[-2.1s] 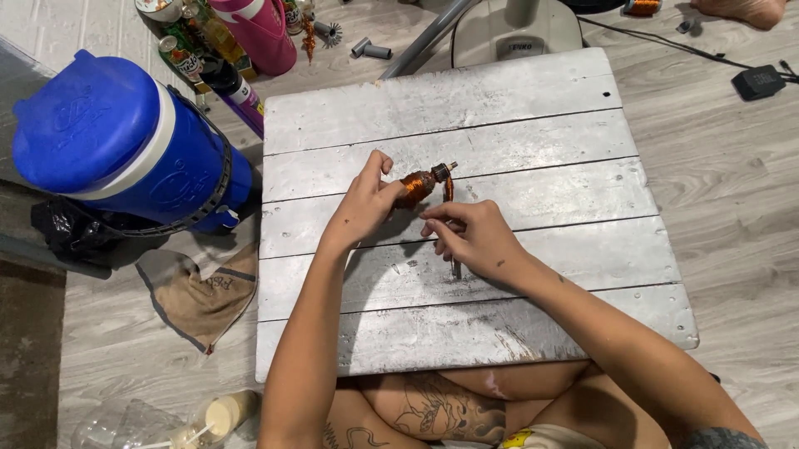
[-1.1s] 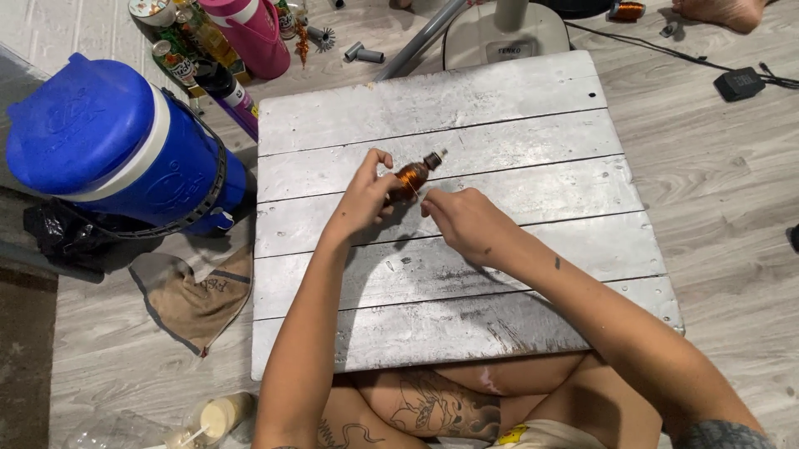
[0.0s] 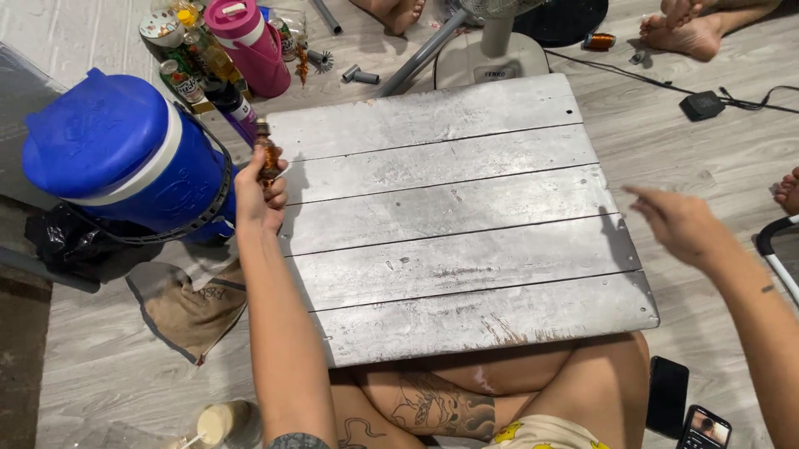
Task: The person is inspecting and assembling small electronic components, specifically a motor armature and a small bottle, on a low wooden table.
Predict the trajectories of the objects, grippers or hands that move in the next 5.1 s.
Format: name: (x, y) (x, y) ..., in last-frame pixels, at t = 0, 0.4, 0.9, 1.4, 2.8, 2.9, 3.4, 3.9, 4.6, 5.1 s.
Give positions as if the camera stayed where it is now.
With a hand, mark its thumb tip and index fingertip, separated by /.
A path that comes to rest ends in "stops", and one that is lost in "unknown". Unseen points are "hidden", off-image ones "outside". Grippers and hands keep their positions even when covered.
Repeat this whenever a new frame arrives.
copper-wound motor armature: (267, 158) (235, 149) (351, 141) (407, 164) (432, 231) (430, 221) (387, 178) (422, 229) (405, 228) (406, 201)
left hand: (254, 147)/(275, 148) (220, 139)/(242, 137) (353, 134)/(364, 145) (416, 168)/(412, 185) (422, 225)/(418, 201) (412, 215)/(411, 195) (377, 180)/(367, 157) (413, 229)/(402, 208) (391, 226)/(400, 199) (399, 199)/(389, 181)
right hand: (636, 209)/(626, 186) (625, 117)/(622, 112) (540, 118)/(544, 119) (430, 203)/(435, 215) (435, 198)/(438, 198) (429, 196)/(433, 191) (423, 201)/(424, 203) (418, 209)/(422, 206) (424, 216)/(428, 214) (422, 217)/(424, 214)

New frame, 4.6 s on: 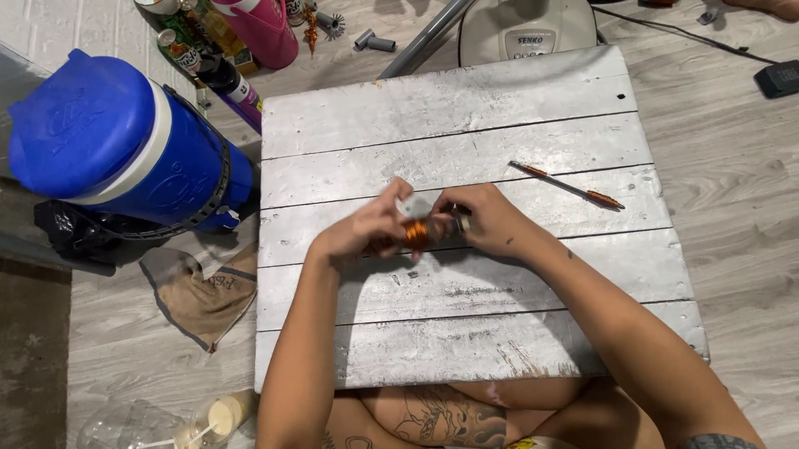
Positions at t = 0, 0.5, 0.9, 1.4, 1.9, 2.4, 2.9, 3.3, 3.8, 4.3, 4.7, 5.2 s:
copper-wound motor armature: (418, 232) (420, 199) (413, 205) (430, 246) (420, 206) (391, 173) (322, 162) (315, 160) (328, 162) (334, 167) stops
left hand: (402, 231)/(413, 199) (412, 198)/(402, 176) (397, 208)/(398, 175) (418, 249)/(420, 225) (411, 216)/(428, 209) (400, 174)/(403, 184) (318, 148)/(329, 155) (311, 146)/(318, 150) (332, 152)/(339, 164) (337, 156)/(345, 165) (339, 157)/(346, 167) (344, 160)/(352, 175)
right hand: (439, 218)/(443, 216) (437, 220)/(440, 217) (444, 212)/(447, 213) (441, 205)/(444, 206) (434, 198)/(433, 197) (426, 193)/(415, 181) (440, 198)/(429, 180) (504, 164)/(485, 136) (513, 169)/(494, 137) (507, 164)/(490, 144) (506, 165)/(490, 147) (483, 171)/(469, 146)

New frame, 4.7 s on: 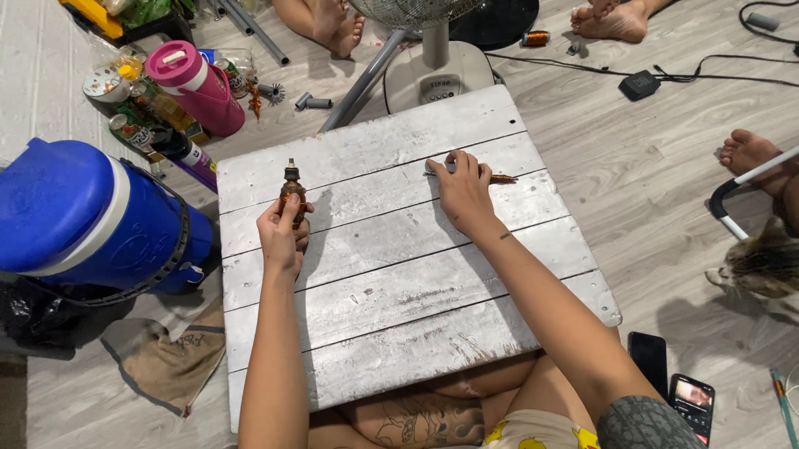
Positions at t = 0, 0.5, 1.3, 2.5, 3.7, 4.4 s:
copper-wound motor armature: (292, 202) (294, 199) (307, 205) (360, 247) (358, 242) (356, 236)
left hand: (294, 191)/(301, 198) (299, 192)/(308, 205) (309, 200)/(319, 198) (361, 256)/(363, 242) (343, 240)/(346, 220) (355, 232)/(366, 231)
right hand: (446, 178)/(429, 165) (426, 185)/(410, 167) (343, 213)/(344, 210) (352, 217)/(351, 219) (365, 213)/(368, 214) (357, 219)/(358, 214)

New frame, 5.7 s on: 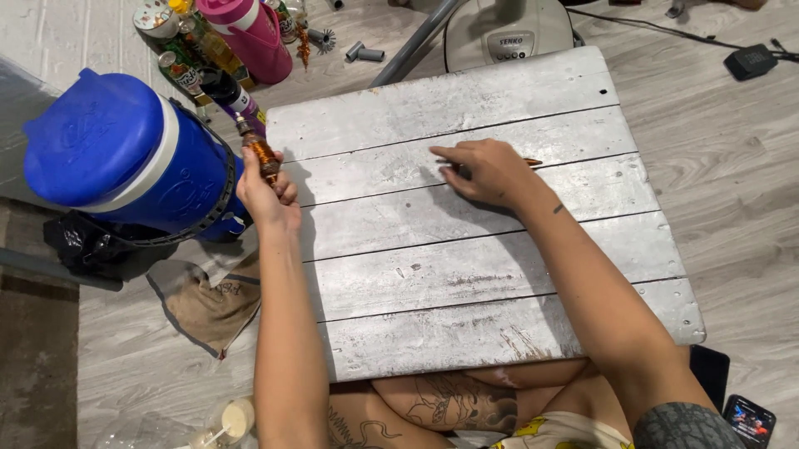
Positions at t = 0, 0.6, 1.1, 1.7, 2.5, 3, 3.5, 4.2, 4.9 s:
copper-wound motor armature: (261, 155) (272, 148) (388, 160) (399, 185) (400, 184) (390, 179) (385, 179) (385, 178) (394, 169)
orange and silver pen: (528, 162) (560, 163) stops
left hand: (240, 145)/(262, 149) (255, 138)/(273, 142) (389, 157)/(399, 149) (384, 182)/(389, 148) (394, 176)/(404, 174) (389, 173)/(400, 168) (381, 171)/(393, 172) (378, 161)/(396, 176) (376, 167)/(405, 161)
right hand: (445, 170)/(434, 154) (498, 128)/(496, 121) (417, 178)/(414, 161) (424, 190)/(432, 195) (416, 197)/(420, 197) (417, 197)/(418, 194) (418, 200)/(411, 197) (420, 199)/(418, 197) (426, 195)/(425, 193)

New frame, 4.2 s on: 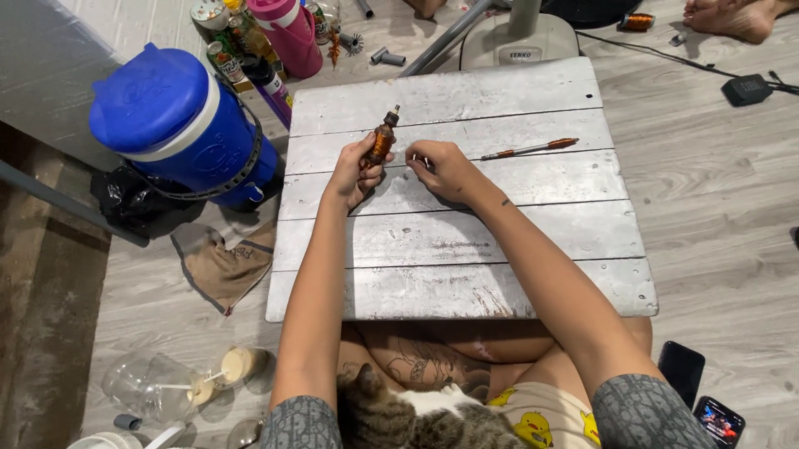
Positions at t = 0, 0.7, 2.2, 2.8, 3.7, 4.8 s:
copper-wound motor armature: (380, 143) (388, 138) (392, 130) (324, 117) (282, 122) (387, 130)
orange and silver pen: (529, 150) (529, 150) (529, 150) (445, 144) (452, 126) (507, 124)
left hand: (374, 127)/(390, 144) (372, 135)/(398, 132) (394, 124)/(402, 135) (317, 103)/(335, 107) (269, 111)/(287, 109) (388, 125)/(395, 132)
right hand: (409, 163)/(407, 161) (415, 160)/(413, 158) (422, 153)/(422, 149) (436, 152)/(430, 143) (455, 132)/(458, 128) (402, 160)/(402, 148)

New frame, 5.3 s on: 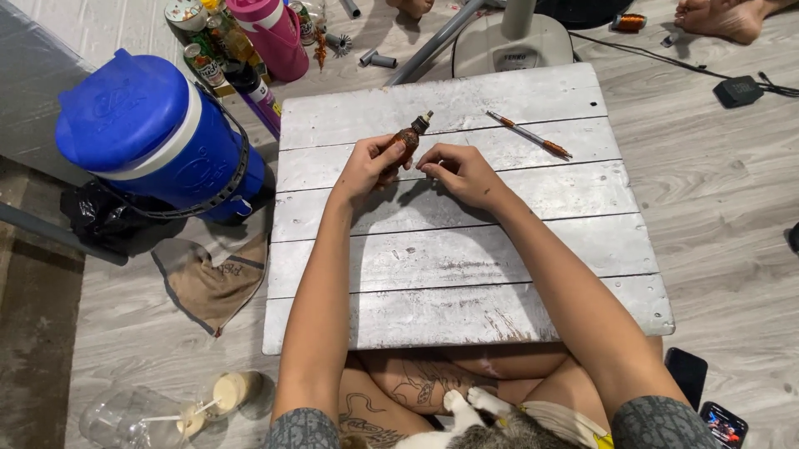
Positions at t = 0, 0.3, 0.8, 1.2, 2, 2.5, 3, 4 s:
copper-wound motor armature: (401, 147) (409, 172) (423, 188) (403, 158) (414, 176) (408, 175) (424, 204) (419, 155)
left hand: (404, 140)/(411, 150) (402, 164)/(421, 151) (416, 182)/(413, 169) (394, 154)/(387, 138) (407, 171)/(403, 166) (396, 168)/(398, 148) (412, 201)/(413, 181) (421, 149)/(428, 158)
right hand: (424, 168)/(420, 168) (433, 174)/(429, 176) (429, 172)/(426, 172) (427, 177)/(425, 176) (424, 180)/(424, 178) (431, 177)/(430, 177) (429, 168)/(430, 167) (432, 161)/(432, 156)

